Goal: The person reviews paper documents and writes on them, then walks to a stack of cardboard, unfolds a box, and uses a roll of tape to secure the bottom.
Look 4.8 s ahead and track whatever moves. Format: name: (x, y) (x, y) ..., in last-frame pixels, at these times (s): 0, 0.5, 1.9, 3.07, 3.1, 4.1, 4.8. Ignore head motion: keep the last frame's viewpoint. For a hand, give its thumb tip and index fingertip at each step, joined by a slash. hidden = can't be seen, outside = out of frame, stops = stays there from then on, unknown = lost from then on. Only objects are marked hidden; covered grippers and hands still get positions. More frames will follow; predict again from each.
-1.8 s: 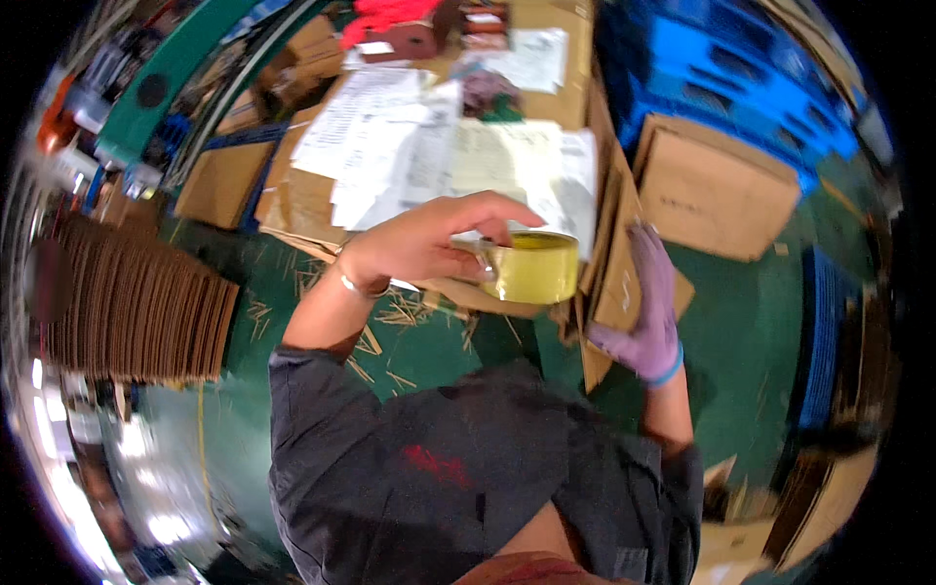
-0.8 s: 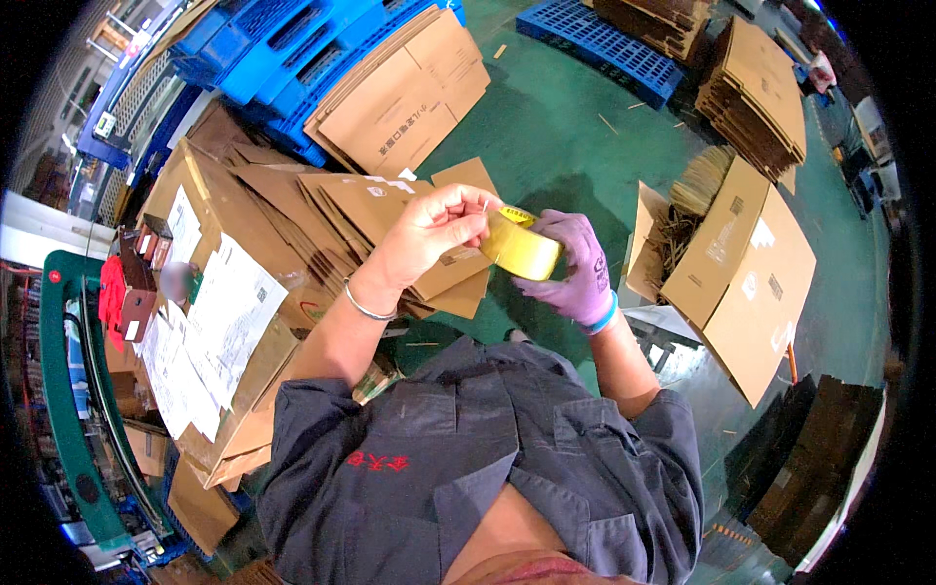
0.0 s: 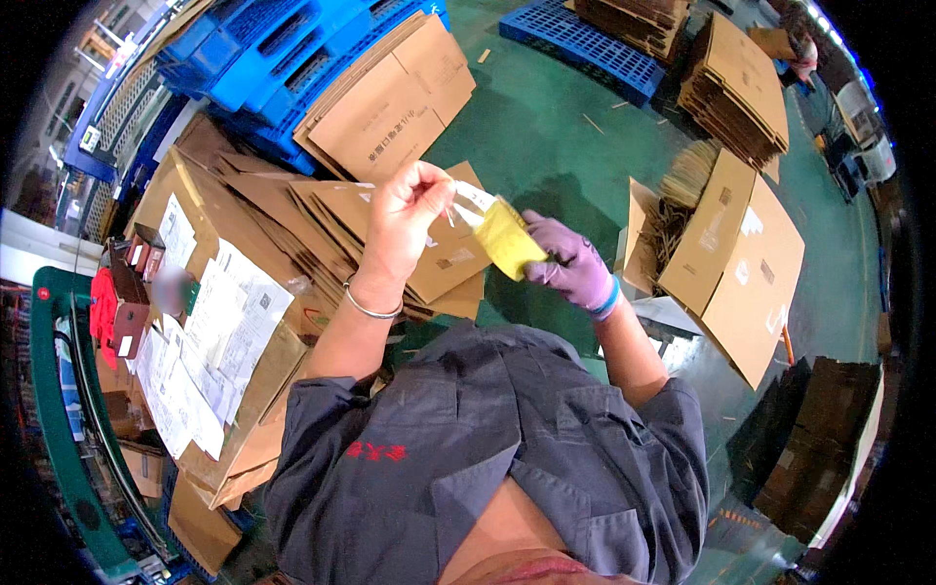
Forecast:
yellow tape roll: (510, 240) (470, 236) (453, 232) (477, 254) (477, 254) (497, 248) (467, 317)
left hand: (453, 185)/(450, 190) (464, 195)/(460, 192) (432, 250)/(413, 215) (422, 249)/(417, 248) (422, 249)/(417, 248) (405, 260)/(401, 261) (420, 548)/(388, 494)
right hand: (522, 271)/(518, 244) (517, 289)/(513, 256) (457, 265)/(430, 208) (464, 264)/(450, 219) (464, 262)/(452, 218) (482, 267)/(466, 227) (484, 416)/(493, 396)

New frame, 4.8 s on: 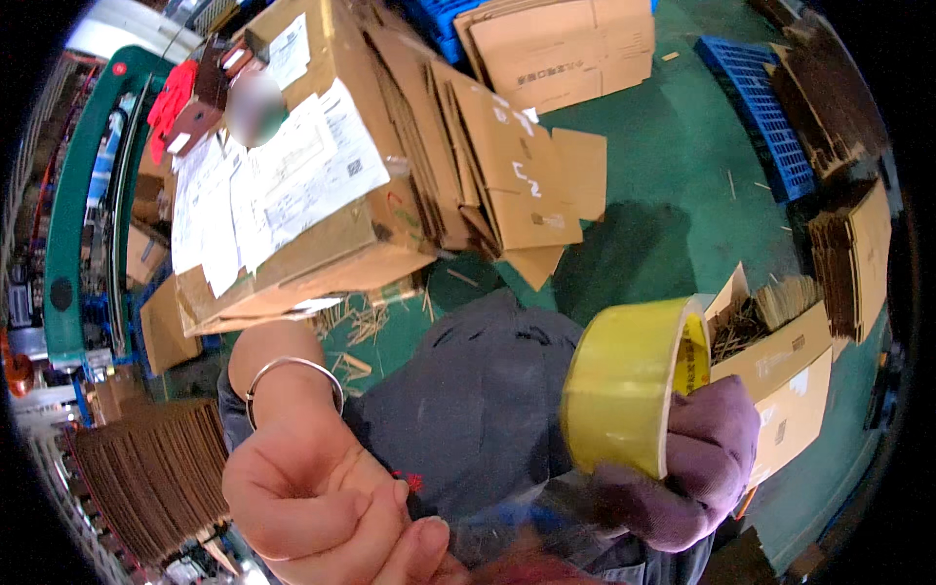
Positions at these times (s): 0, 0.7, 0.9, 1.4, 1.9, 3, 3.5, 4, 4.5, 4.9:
yellow tape roll: (636, 386) (529, 399) (510, 391) (613, 239) (688, 337) (735, 432) (751, 403) (754, 401) (735, 415) (730, 417)
left hand: outside/(436, 537) outside/(391, 558) outside/(374, 571) (456, 286)/(479, 264) (692, 282)/(708, 259) (769, 418)/(771, 412) (787, 384)/(788, 380) (788, 371)/(788, 367) (769, 383)/(769, 381) (770, 382)/(768, 377)
right hand: (569, 483)/(605, 484) (549, 487)/(523, 496) (551, 461)/(543, 444) (647, 208)/(633, 199) (703, 327)/(704, 319) (713, 429)/(733, 423) (744, 399)/(737, 402) (735, 398)/(740, 404) (732, 408)/(720, 418) (737, 405)/(717, 420)

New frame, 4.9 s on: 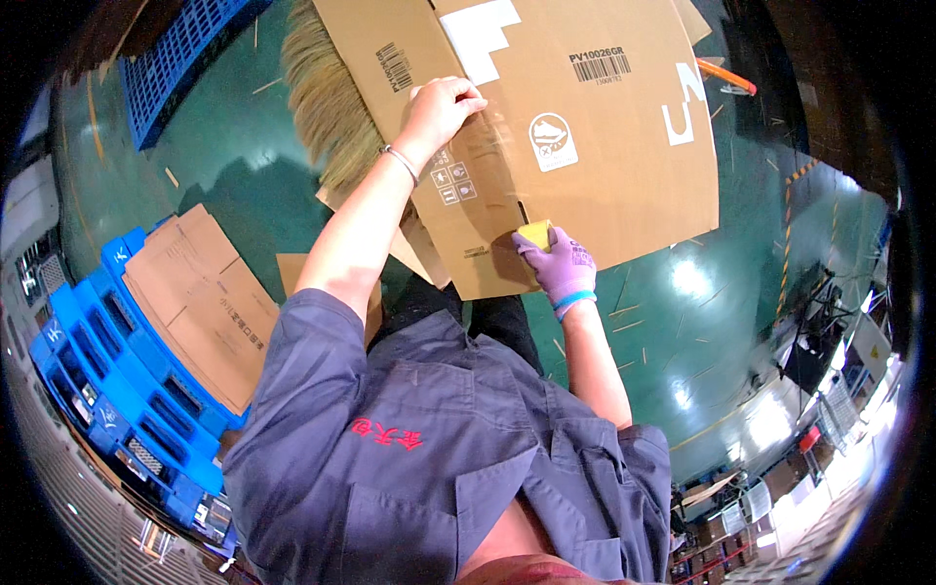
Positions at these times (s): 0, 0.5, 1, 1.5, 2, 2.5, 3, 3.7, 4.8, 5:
left hand: (482, 104)/(475, 106) (488, 102)/(479, 102) (485, 96)/(476, 97) (480, 83)/(472, 86) (481, 85)/(474, 83) (484, 86)/(476, 85) (487, 91)/(479, 91) (485, 91)/(476, 86) (480, 83)/(458, 62) (471, 81)/(457, 64)

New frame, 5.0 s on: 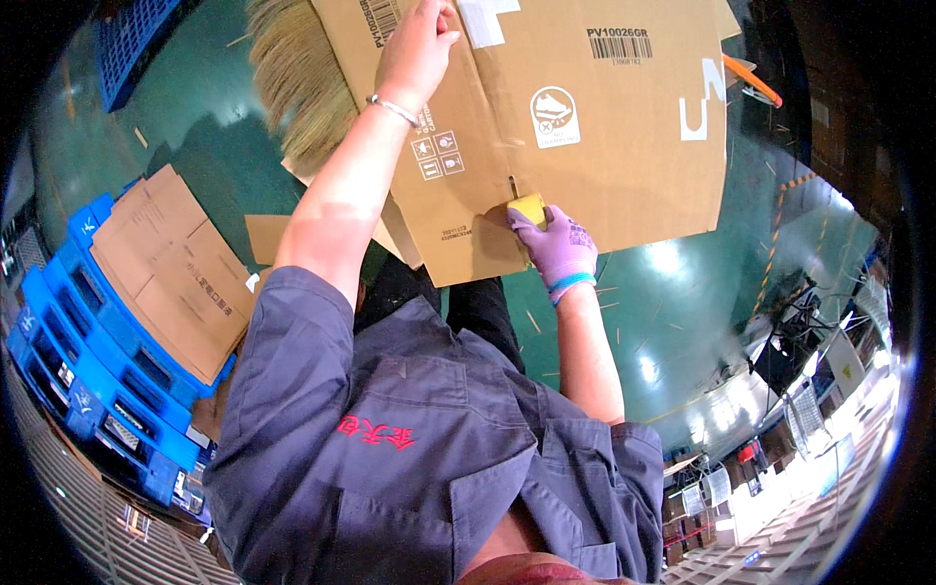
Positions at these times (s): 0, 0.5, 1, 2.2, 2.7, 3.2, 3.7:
left hand: (467, 42)/(453, 22) (480, 111)/(479, 72) (473, 132)/(483, 98) (476, 186)/(512, 171) (475, 179)/(516, 170) stops

